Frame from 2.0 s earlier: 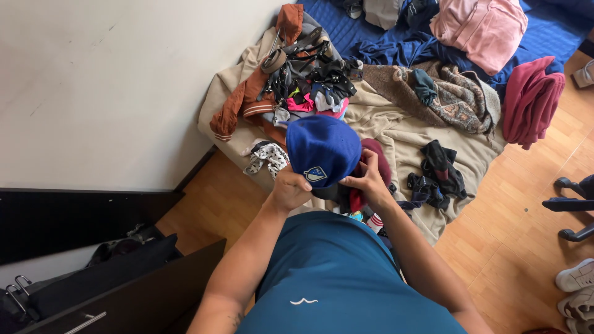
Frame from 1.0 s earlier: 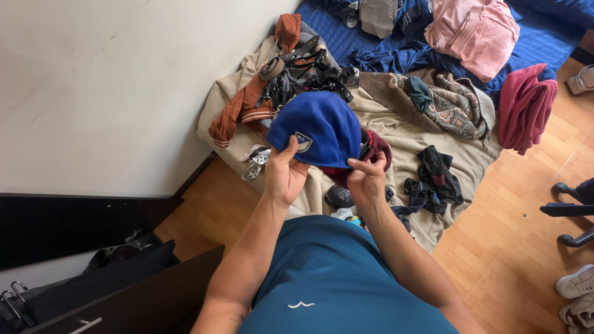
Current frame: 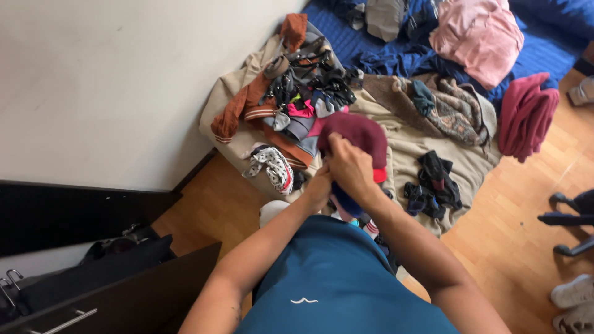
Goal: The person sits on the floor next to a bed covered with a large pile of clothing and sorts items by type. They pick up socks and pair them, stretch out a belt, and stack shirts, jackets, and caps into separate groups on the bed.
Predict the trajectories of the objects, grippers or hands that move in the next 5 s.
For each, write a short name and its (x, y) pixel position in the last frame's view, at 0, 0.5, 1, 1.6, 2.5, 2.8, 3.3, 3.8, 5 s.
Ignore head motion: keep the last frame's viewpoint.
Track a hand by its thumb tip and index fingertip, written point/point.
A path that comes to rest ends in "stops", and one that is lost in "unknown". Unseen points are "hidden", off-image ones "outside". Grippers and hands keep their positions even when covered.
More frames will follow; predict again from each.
stack of baseball caps: (353, 153) (313, 135) (322, 133) (340, 146) (349, 195) (334, 192) (341, 188) (335, 193) (329, 181)
left hand: (338, 170)/(344, 159) (314, 145)/(315, 128) (334, 160)/(340, 150) (297, 161)/(301, 139) (325, 172)/(314, 160) (320, 173)/(306, 166) (320, 174)/(303, 173) (322, 184)/(308, 180) (294, 167)/(300, 162)
right hand: (329, 150)/(337, 139) (319, 163)/(332, 142) (335, 151)/(346, 126) (368, 110)/(375, 92) (346, 207)/(339, 191) (319, 204)/(321, 186) (338, 183)/(343, 179) (327, 203)/(328, 197) (308, 187)/(324, 167)

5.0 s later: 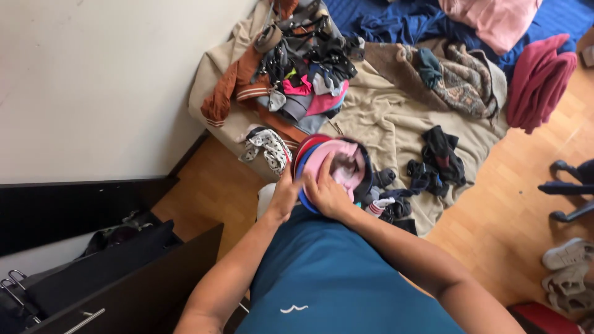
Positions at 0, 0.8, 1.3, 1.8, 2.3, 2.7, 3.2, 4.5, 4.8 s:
stack of baseball caps: (331, 173) (291, 170) (218, 146) (228, 152) (235, 165) (252, 152) (233, 158) (226, 154) (229, 156)
small black cloth bundle: (296, 160) (296, 160) (296, 160) (295, 157) (304, 154) (265, 146) (250, 151) (237, 138) (238, 140)
small light gray cloth: (277, 99) (277, 99) (277, 99) (277, 99) (277, 99) (277, 99) (277, 99) (373, 137) (374, 140)
left hand: (294, 162)/(300, 154) (276, 177)/(268, 170) (207, 162)/(192, 157) (214, 168)/(202, 166) (217, 181)/(207, 181) (237, 162)/(230, 159) (217, 168)/(210, 166) stops
right hand: (309, 180)/(325, 157) (324, 165)/(324, 161) (373, 156)/(373, 156) (301, 163)/(312, 157) (306, 157)/(311, 152) (277, 157)/(273, 144) (249, 166)/(256, 152) (334, 123)/(338, 120) (287, 113)/(305, 90)

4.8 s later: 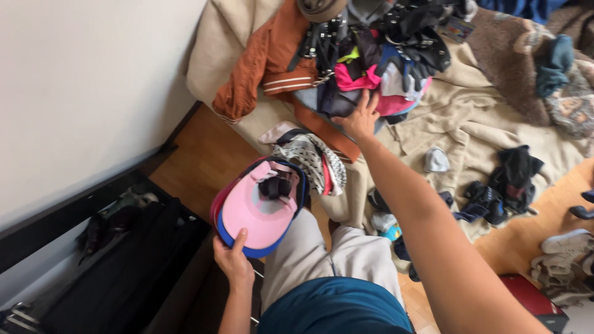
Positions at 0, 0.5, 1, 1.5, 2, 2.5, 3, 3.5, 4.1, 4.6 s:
stack of baseball caps: (260, 205) (259, 207) (281, 208) (262, 226) (221, 221) (247, 200) (300, 240) (304, 246) (331, 263) (325, 257)
small black cloth bundle: (274, 186) (270, 183) (290, 206) (281, 215) (231, 196) (256, 185) hidden hidden hidden hidden
dark gray cloth: (342, 102) (354, 84) (354, 185) (269, 210) (233, 207) (260, 191) hidden hidden hidden hidden
white patterned scarf bundle: (311, 158) (311, 158) (311, 158) (311, 158) (311, 158) (340, 166) (315, 218) (313, 249) (345, 249) (332, 225)
left hand: (244, 229)/(231, 223) (243, 228)/(231, 224) (263, 235)/(248, 225) (249, 254)/(238, 250) (211, 250)/(199, 248) (229, 229)/(217, 225) (290, 265)/(279, 250) (282, 270)/(271, 255) (314, 287)/(301, 259) (313, 290)/(304, 263)
right hand: (331, 119)/(363, 87) (347, 94)/(359, 73) (340, 199)/(323, 192) (271, 207)/(272, 196) (303, 187)/(318, 149) (376, 160)/(358, 154) (316, 178)/(309, 177) (320, 256)/(319, 216) (339, 258)/(336, 228) (318, 240)/(320, 237)

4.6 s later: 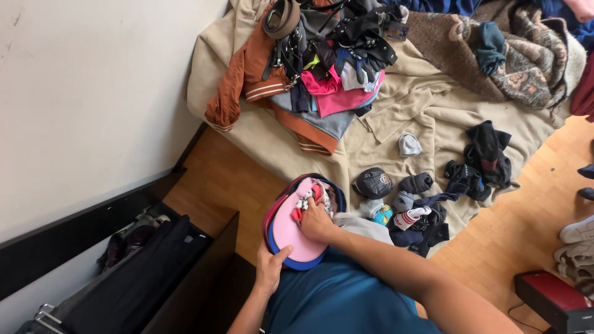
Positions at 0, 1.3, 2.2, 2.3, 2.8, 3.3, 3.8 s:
stack of baseball caps: (302, 221) (272, 187) (286, 185) (288, 186) (284, 185) (295, 188) (300, 191)
white patterned scarf bundle: (314, 202) (280, 165) (299, 166) (302, 167) (294, 164) (309, 169) (316, 177)
black and neon green gloves: (317, 62) (317, 62) (492, 63) (457, 66) (450, 70) stops
hot pink cloth: (320, 82) (320, 82) (320, 82) (320, 82) (318, 69) (439, 75) (517, 61)
left hand: (292, 248)/(285, 229) (264, 212)/(260, 202) (277, 209)/(269, 197) (278, 209)/(270, 197) (275, 207)/(267, 198) (285, 212)/(275, 199) (291, 216)/(280, 199)
right hand: (304, 220)/(307, 218) (298, 73)/(300, 62) (494, 84)/(503, 75) (453, 92)/(462, 82) (327, 88)/(326, 84) (486, 53)/(470, 46) (557, 77)/(583, 58)

